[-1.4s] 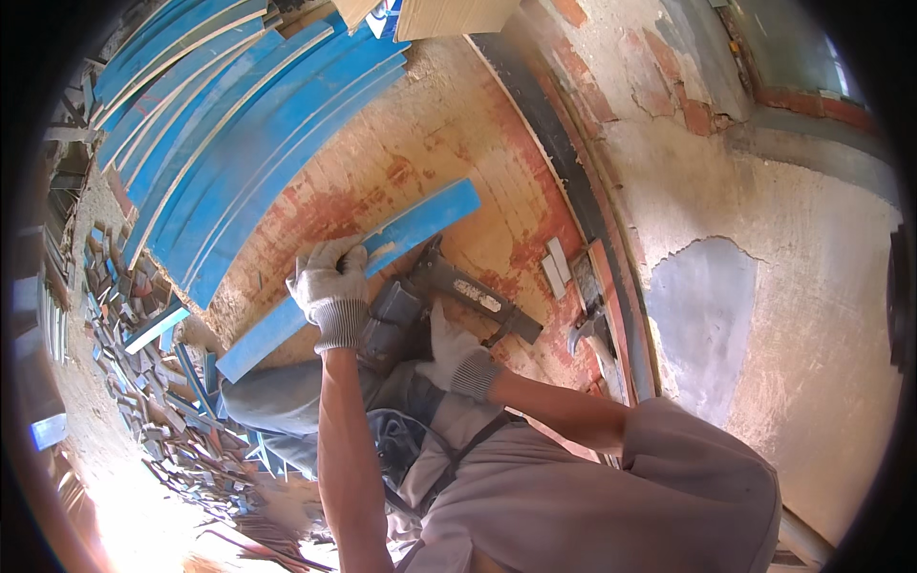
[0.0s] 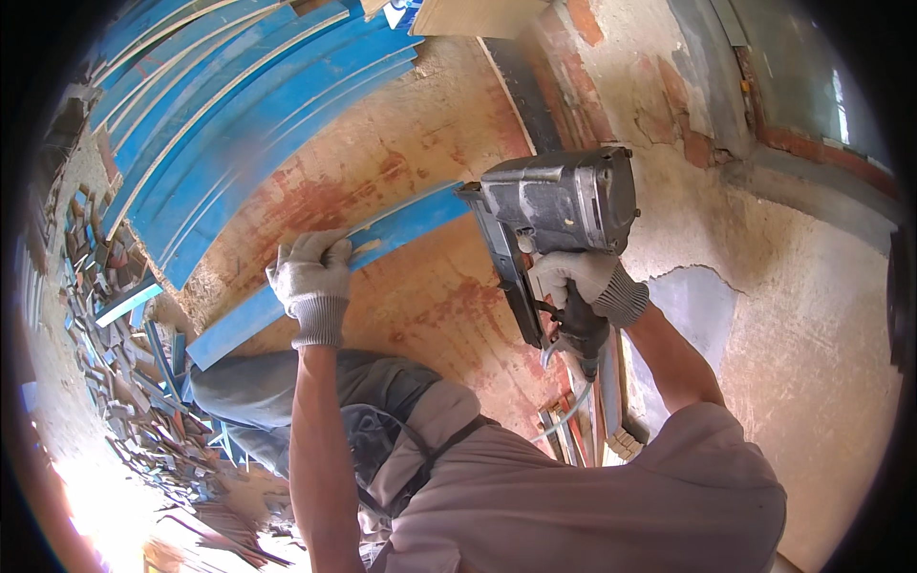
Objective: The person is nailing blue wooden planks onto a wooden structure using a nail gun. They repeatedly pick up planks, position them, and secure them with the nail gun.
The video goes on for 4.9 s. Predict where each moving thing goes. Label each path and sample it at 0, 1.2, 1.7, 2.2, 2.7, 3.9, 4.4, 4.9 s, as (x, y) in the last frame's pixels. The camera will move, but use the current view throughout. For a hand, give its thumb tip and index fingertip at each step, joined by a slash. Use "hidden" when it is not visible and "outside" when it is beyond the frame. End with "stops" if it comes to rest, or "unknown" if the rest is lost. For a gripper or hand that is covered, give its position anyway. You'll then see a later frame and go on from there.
gray pneumatic nail gun: (552, 236) (488, 251) (464, 260) (474, 266) (495, 280) (469, 291) (451, 308) (446, 313)
joined pair of blue planks: (332, 269) (297, 294) (295, 290) (334, 261) (378, 242) (403, 228) stops
left hand: (343, 245)/(340, 236) (344, 242)/(336, 236) (327, 252)/(324, 228) (194, 322)/(197, 342) (259, 304)/(262, 301) (291, 299)/(294, 294) (309, 309)/(297, 297) (312, 302)/(308, 292)
right hand: (536, 264)/(534, 272) (465, 290)/(463, 296) (435, 300)/(440, 315) (447, 310)/(456, 325) (473, 323)/(481, 335) (442, 341)/(441, 326) (427, 360)/(426, 335) (419, 366)/(421, 348)

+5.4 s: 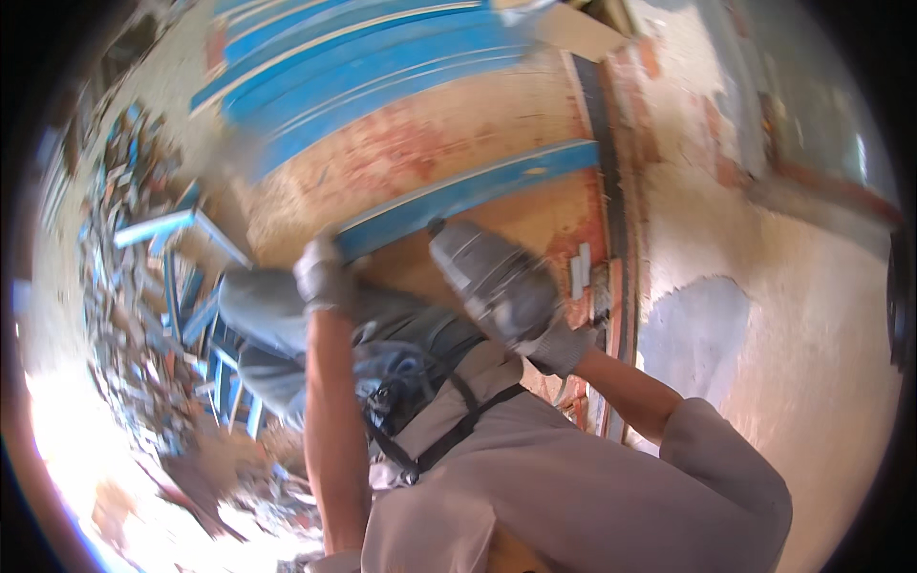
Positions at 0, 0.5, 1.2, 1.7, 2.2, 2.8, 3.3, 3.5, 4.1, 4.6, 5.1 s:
gray pneumatic nail gun: (499, 286) (430, 269) (427, 262) stops
claw hammer: (600, 308) (600, 308) (550, 226) (504, 164) (497, 169) hidden hidden hidden hidden hidden hidden
joined pair of blue planks: (458, 193) (378, 168) (388, 175) (393, 181) (389, 184) (133, 275) (214, 187) stops
long blue wooden plank: (375, 97) (375, 97) (375, 97) (375, 97) (375, 97) (375, 97) (375, 97) (382, 103) (409, 148) (389, 164) (395, 178)
long blue wooden plank: hidden hidden hidden hidden hidden (370, 88) (370, 88) (375, 93) (405, 141) (387, 156) (390, 165)
left hand: (360, 261)/(332, 228) (261, 249)/(244, 217) (244, 225)/(262, 236) (244, 230)/(266, 245) (251, 229)/(264, 244) (151, 394)/(141, 388) (197, 302)/(191, 298) (239, 257)/(206, 248) (296, 225)/(274, 203) (259, 234)/(238, 228) (241, 225)/(245, 224)
right hand: (486, 328)/(494, 276) (483, 300)/(490, 277) (558, 291)/(564, 266) (494, 181)/(501, 166) (493, 180)/(504, 166) (526, 135)/(539, 113) (433, 82)/(415, 53) (439, 85)/(420, 56) (441, 136)/(435, 113) (503, 131)/(513, 106) (520, 145)/(526, 133)

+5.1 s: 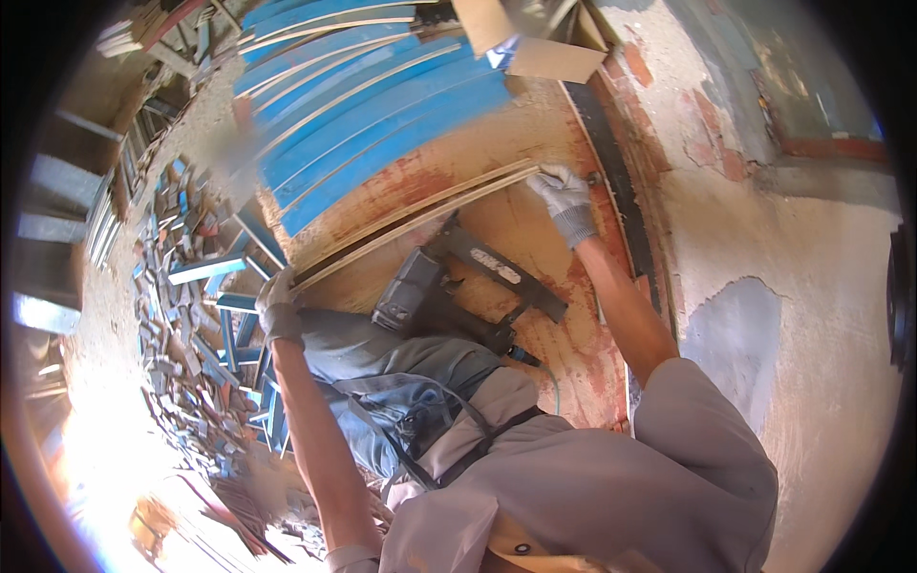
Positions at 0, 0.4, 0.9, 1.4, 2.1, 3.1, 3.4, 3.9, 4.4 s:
long blue wooden plank: (415, 222) (419, 228) (452, 272) (425, 239) (417, 230) (413, 234) (413, 235) (409, 239) (419, 221)
long blue wooden plank: (411, 211) (414, 211) (408, 219) (418, 221) (411, 221) (407, 230) (408, 231) (404, 234) (419, 217)
left hand: (286, 269)/(290, 268) (287, 277)/(285, 269) (296, 275)/(284, 261) (286, 272)/(285, 267) (280, 290)/(282, 278) (272, 294)/(271, 292) (271, 299)/(271, 297) (271, 301)/(264, 301) (419, 230)/(411, 217)
right hand: (530, 178)/(535, 165) (537, 173)/(537, 164) (582, 190)/(573, 189) (569, 175)/(563, 178) (544, 176)/(538, 179) (523, 190)/(524, 182) (523, 192)/(523, 186) (517, 188)/(521, 190) (517, 187)/(522, 189)

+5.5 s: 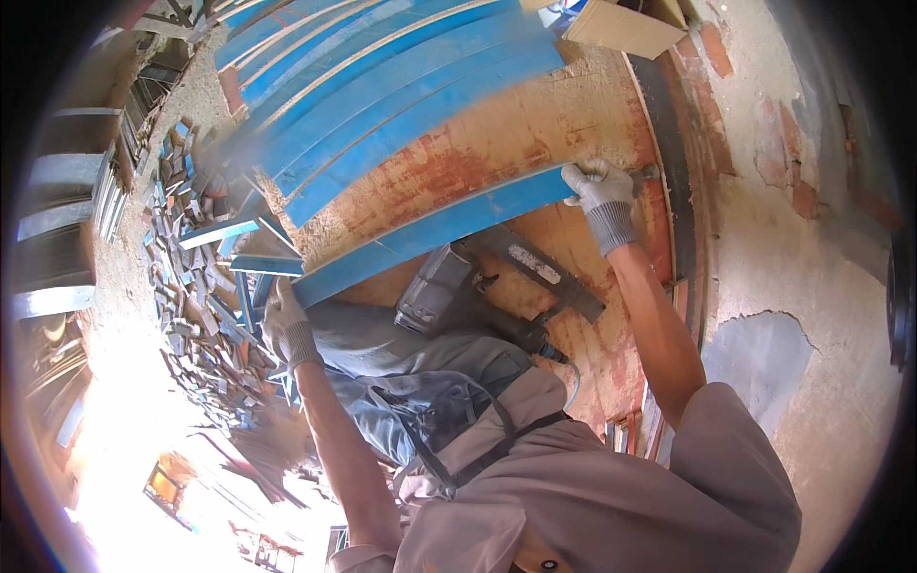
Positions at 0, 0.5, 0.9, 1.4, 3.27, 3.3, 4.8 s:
gray pneumatic nail gun: (480, 291) (480, 291) (480, 291) (480, 291) (480, 291) (480, 291) (622, 227)
long blue wooden plank: (430, 232) (411, 235) (414, 234) (416, 235) (420, 227) stops
long blue wooden plank: (424, 218) (405, 219) (410, 218) (411, 218) (419, 210) stops
left hand: (282, 276)/(276, 303) (264, 276)/(270, 284) (261, 279)/(268, 281) (266, 291)/(268, 288) (423, 218)/(415, 207) stops
right hand: (564, 166)/(567, 167) (543, 172)/(546, 172) (544, 173)/(545, 170) (542, 177)/(544, 173) (500, 312)/(523, 257) (489, 322)/(516, 263) (597, 265)/(591, 263)

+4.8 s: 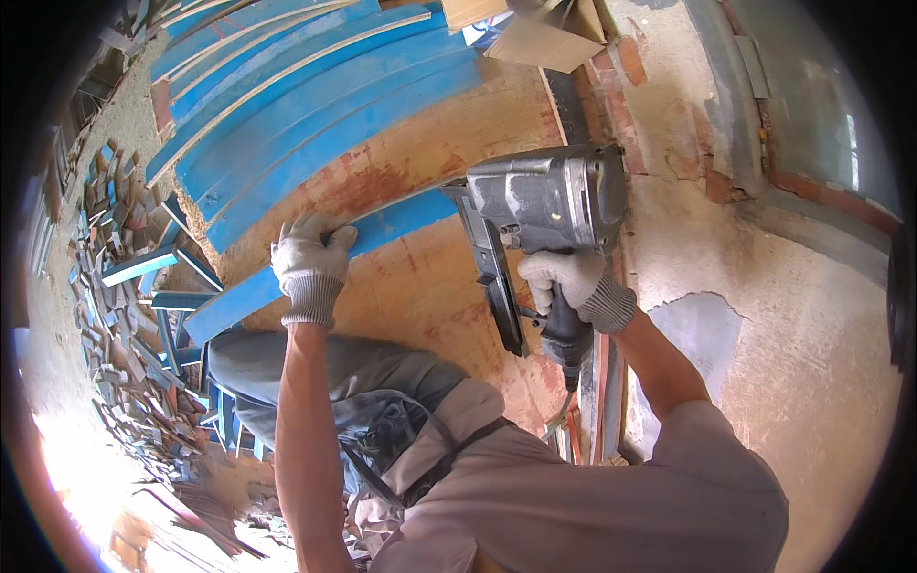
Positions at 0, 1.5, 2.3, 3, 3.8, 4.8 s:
gray pneumatic nail gun: (542, 229) (487, 253) (518, 263) (498, 279) (474, 297) (516, 279)
long blue wooden plank: (341, 246) (341, 242) (410, 233) (434, 217) (434, 218) (418, 222)
long blue wooden plank: (338, 228) (334, 225) (402, 213) (427, 200) (425, 205) (409, 206)
left hand: (347, 233)/(339, 227) (195, 302)/(200, 327) (310, 286)/(300, 283) (335, 283)/(333, 277) (377, 299)/(347, 282) (304, 281)/(314, 279)
right hand: (520, 268)/(514, 267) (475, 279)/(480, 287) (503, 294)/(506, 311) (483, 313)/(492, 327) (459, 334)/(470, 341) (495, 318)/(500, 315)

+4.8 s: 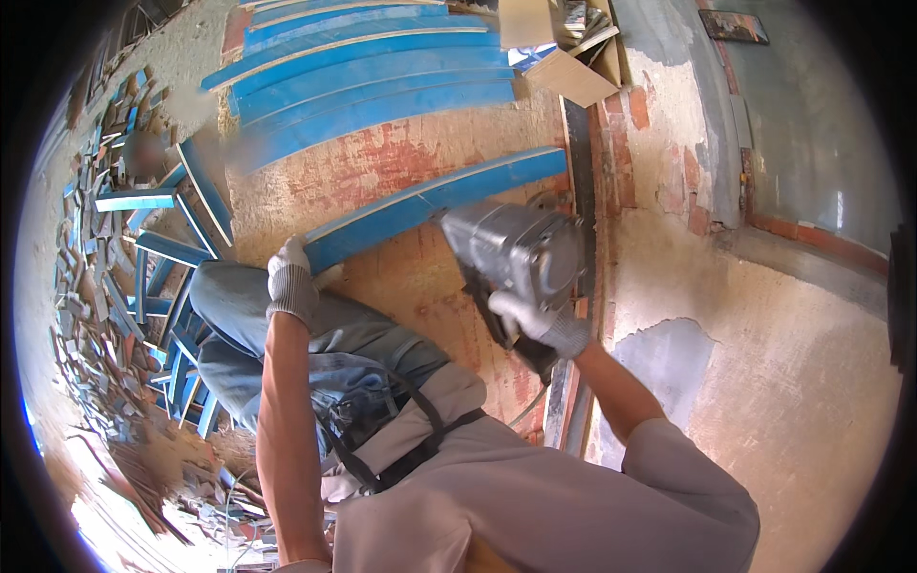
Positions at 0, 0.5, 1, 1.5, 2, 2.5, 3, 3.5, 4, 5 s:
gray pneumatic nail gun: (513, 269) (537, 232) (528, 266) (444, 277) stops
long blue wooden plank: (430, 205) (429, 204) (389, 215) (112, 214) (173, 172) stops
long blue wooden plank: (426, 189) (425, 188) (381, 191) (118, 210) (175, 167) stops
pair of long blue planks: (372, 100) (372, 100) (372, 100) (372, 100) (383, 101) (368, 156) (366, 184) (365, 195) (365, 196) (392, 222)
left hand: (307, 236)/(315, 240) (299, 232)/(308, 239) (256, 252)/(243, 241) (132, 318)/(141, 310) (239, 171)/(218, 163) (238, 193)/(213, 179) (220, 216)/(207, 203) (232, 230)/(216, 212) (232, 243)/(220, 224) (220, 240)/(217, 239)
right hand: (490, 299)/(494, 299) (519, 253)/(516, 269) (498, 297)/(508, 271) (434, 311)/(459, 270) (504, 109)/(524, 89) (483, 142)/(499, 121) (494, 181)/(509, 146) (490, 183)/(493, 164) (509, 163)/(506, 162) (534, 193)/(529, 189)

